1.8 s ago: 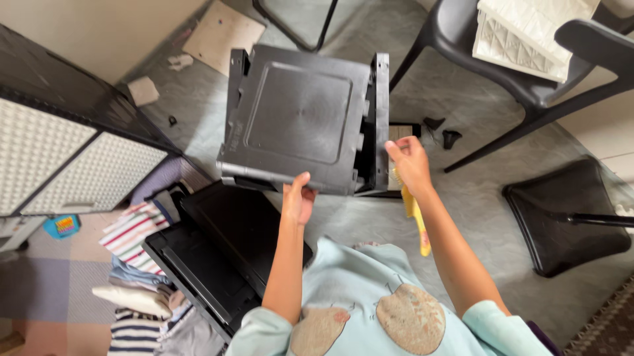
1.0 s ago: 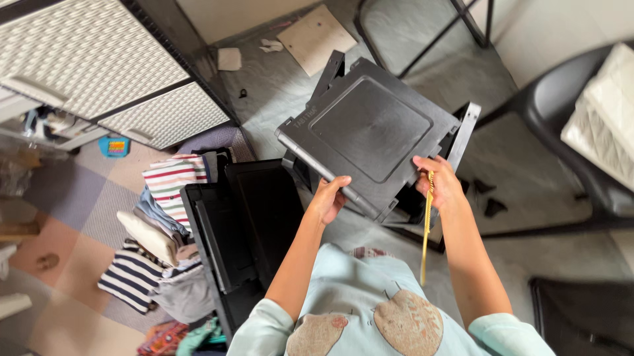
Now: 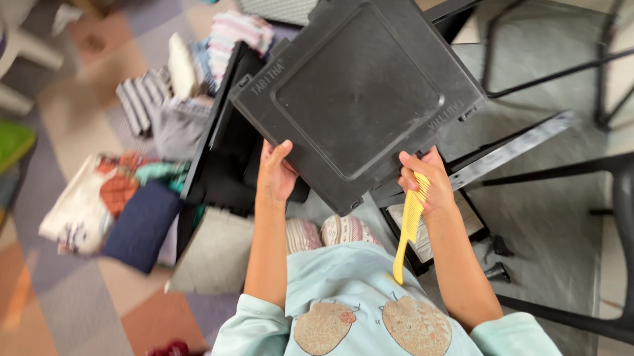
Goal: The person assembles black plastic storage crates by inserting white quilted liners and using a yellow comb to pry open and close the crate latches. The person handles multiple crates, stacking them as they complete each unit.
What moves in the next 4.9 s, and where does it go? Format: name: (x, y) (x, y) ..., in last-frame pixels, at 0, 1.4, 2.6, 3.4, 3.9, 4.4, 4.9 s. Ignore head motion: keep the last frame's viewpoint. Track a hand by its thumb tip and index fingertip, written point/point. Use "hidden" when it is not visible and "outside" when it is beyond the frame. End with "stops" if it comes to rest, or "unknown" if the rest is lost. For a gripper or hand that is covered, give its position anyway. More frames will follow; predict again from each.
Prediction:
black square plastic panel: (359, 94) (295, 136) (294, 153) stops
yellow comb: (410, 222) (334, 235) (376, 237) (437, 239) (424, 252) (422, 294) (429, 307)
black plastic crate frame: (466, 153) (466, 153) (466, 153) (404, 121) (405, 127) (404, 133) (400, 138)
left hand: (288, 144)/(284, 124) (291, 193)/(286, 186) (354, 205)/(359, 189) (410, 172)/(424, 163) (414, 210)/(426, 180) (401, 214)/(398, 192) (391, 210)/(384, 196)
right hand: (404, 155)/(414, 144) (305, 191)/(308, 172) (369, 180)/(364, 170) (451, 170)/(459, 164) (448, 189)/(438, 189) (443, 245)/(441, 240) (434, 256)/(432, 254)

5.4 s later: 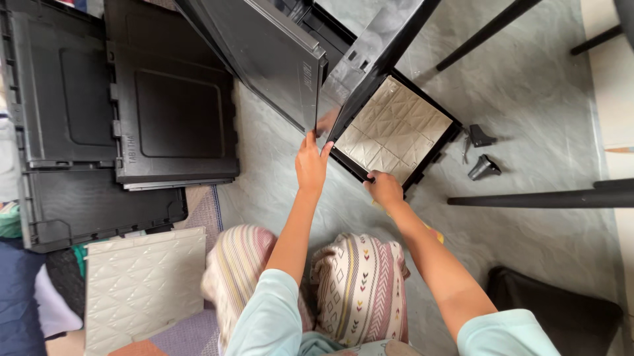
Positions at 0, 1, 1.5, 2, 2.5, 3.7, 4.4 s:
yellow comb: (428, 229) (419, 231) (388, 234) (336, 215) (363, 206) (342, 190) (355, 171)
black plastic crate frame: (302, 59) (308, 62) (325, 54) (334, 46) (319, 48) (301, 8) (301, 9)
white quilted panel: (393, 129) (393, 129) (393, 129) (393, 129) (458, 126) (468, 81) (459, 25)
left hand: (331, 140)/(314, 130) (325, 139)/(312, 127) (342, 128)/(325, 123) (345, 127)/(331, 117) (334, 109)/(319, 102) (298, 85)/(273, 60) (310, 87)/(271, 50)
right hand: (365, 184)/(369, 176) (376, 197)/(378, 194) (345, 193)/(353, 189) (352, 177)/(335, 181) (379, 163)/(376, 168) (352, 137)/(354, 155) (354, 108)/(379, 103)

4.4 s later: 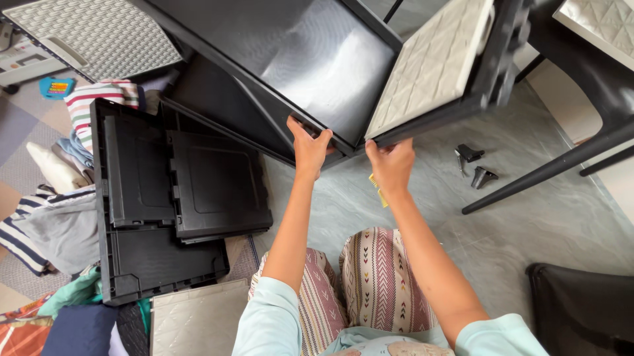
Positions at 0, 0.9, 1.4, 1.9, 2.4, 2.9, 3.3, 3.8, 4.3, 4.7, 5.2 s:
yellow comb: (379, 191) (360, 189) (364, 188) (341, 175) (344, 153) (363, 191) (352, 199) (349, 192) (336, 191) (339, 195) (336, 197)
black plastic crate frame: (317, 79) (339, 85) (337, 84) (337, 90) (334, 88) (335, 93) (334, 91) (338, 83) (330, 85) (336, 84) (337, 84)
white quilted panel: (431, 64) (336, 77) (287, 84) stops
left hand: (331, 132)/(297, 112) (312, 132)/(301, 121) (338, 154)/(323, 130) (358, 173)/(318, 144) (342, 158)/(327, 150) (348, 134)/(340, 134) (347, 135)/(338, 134) (346, 136)/(338, 135) (342, 141)/(331, 137) (342, 138)/(337, 134) (343, 136)/(337, 133)
right hand: (369, 140)/(388, 133) (342, 155)/(379, 114) (394, 129)/(392, 126) (390, 125)/(380, 135) (348, 143)/(350, 140) (364, 145)/(362, 147) (355, 151)/(354, 155) (345, 150)/(346, 158) (345, 151)/(340, 150) (352, 145)/(350, 147) (349, 145)/(348, 149)

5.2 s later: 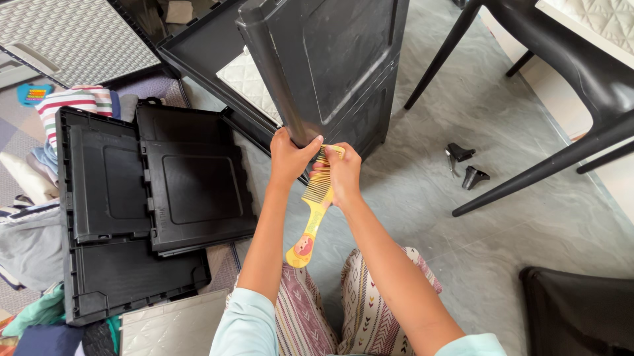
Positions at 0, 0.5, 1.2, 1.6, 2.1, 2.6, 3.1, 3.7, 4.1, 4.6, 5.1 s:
yellow comb: (317, 201) (312, 199) (304, 196) (316, 202) (326, 193) (354, 174) (342, 134) (349, 149) (398, 126) (470, 160) (489, 166)
black plastic crate frame: (312, 84) (309, 82) (304, 81) (313, 89) (320, 89) (346, 74) (323, 8) (257, 0) (223, 23) (173, 44) (197, 57)
white quilted panel: (250, 84) (250, 84) (250, 84) (231, 85) (237, 87) (245, 60) (177, 14) (146, 56) (152, 88) (159, 123) (164, 152)
left hand: (320, 139)/(314, 135) (319, 133)/(311, 132) (314, 131)/(301, 135) (306, 130)/(291, 126) (308, 133)/(300, 134) (312, 88)/(309, 95) (255, 37)/(262, 51) (175, 34)/(193, 39) (156, 69)/(176, 67) (123, 98)/(153, 90) (155, 98)/(185, 96)
right hand: (329, 148)/(327, 152) (325, 143)/(322, 149) (319, 139)/(318, 146) (316, 148)/(314, 153) (338, 144)/(333, 148) (371, 124)/(368, 118) (351, 82)/(349, 71) (341, 97)/(341, 93) (371, 141)/(395, 111) (384, 131)/(394, 99) (400, 122)/(412, 89)

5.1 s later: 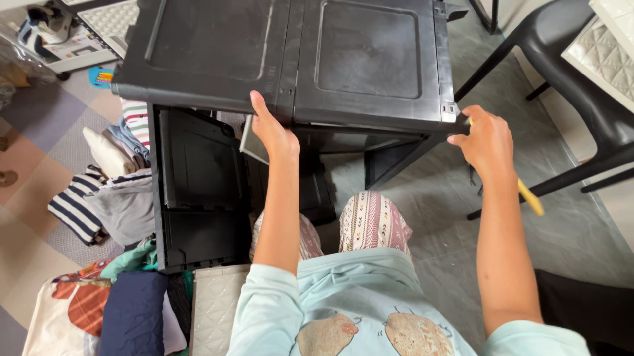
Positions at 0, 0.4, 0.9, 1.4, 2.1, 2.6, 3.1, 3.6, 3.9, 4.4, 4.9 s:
yellow comb: (522, 188) (410, 148) (359, 115) (348, 105) (346, 106) (350, 99) (410, 121) (378, 126) (361, 129) (373, 148) (329, 138)
black plastic crate frame: (292, 64) (308, 58) (307, 59) (299, 53) (301, 47) (301, 46) (302, 48) (300, 46) (301, 54) stops
left hand: (254, 95)/(271, 94) (278, 99)/(287, 96) (286, 102)/(280, 94) (289, 104)/(285, 95) (283, 102)/(280, 92) (282, 104)/(274, 95) (286, 105)/(275, 95) (291, 107)/(288, 100) (283, 107)/(274, 98) (293, 111)/(288, 102) (289, 105)/(290, 100)
right hand: (452, 140)/(467, 115) (391, 115)/(392, 101) (312, 94)/(317, 95) (298, 82)/(306, 86) (294, 82)/(302, 87) (297, 86)/(305, 91) (298, 86)/(302, 86) (303, 98)/(306, 90) (324, 83)/(328, 87) (348, 95)/(351, 94) (323, 124)/(336, 102)

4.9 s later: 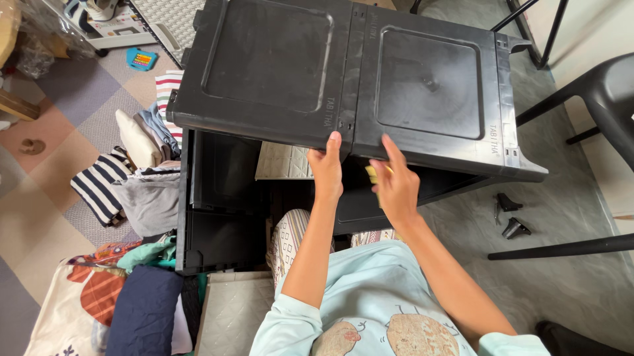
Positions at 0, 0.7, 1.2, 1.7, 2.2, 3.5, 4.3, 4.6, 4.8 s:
yellow comb: (374, 178) (364, 207) (365, 207) (399, 230) (516, 219) (572, 183) (562, 199) (557, 207) (592, 270)
black plastic crate frame: (352, 84) (344, 85) (347, 86) (341, 78) (357, 71) (353, 73) (352, 72) (350, 73) (350, 83)
white quilted panel: (283, 162) (283, 162) (283, 162) (284, 159) (313, 152) (314, 158) stops
left hand: (335, 136)/(334, 130) (336, 135)/(328, 128) (332, 132)/(327, 126) (328, 166)/(320, 160) (461, 154)/(460, 147) (485, 155)/(471, 141) (486, 158)/(471, 144) (486, 162)/(473, 148) (484, 161)/(471, 150)
right hand: (371, 163)/(386, 143) (378, 141)/(375, 158) (379, 143)/(376, 163) (388, 158)/(381, 188) (532, 149)/(523, 159) (520, 140)/(524, 140) (515, 145)/(518, 145) (515, 154)/(516, 150) (501, 161)/(507, 154)

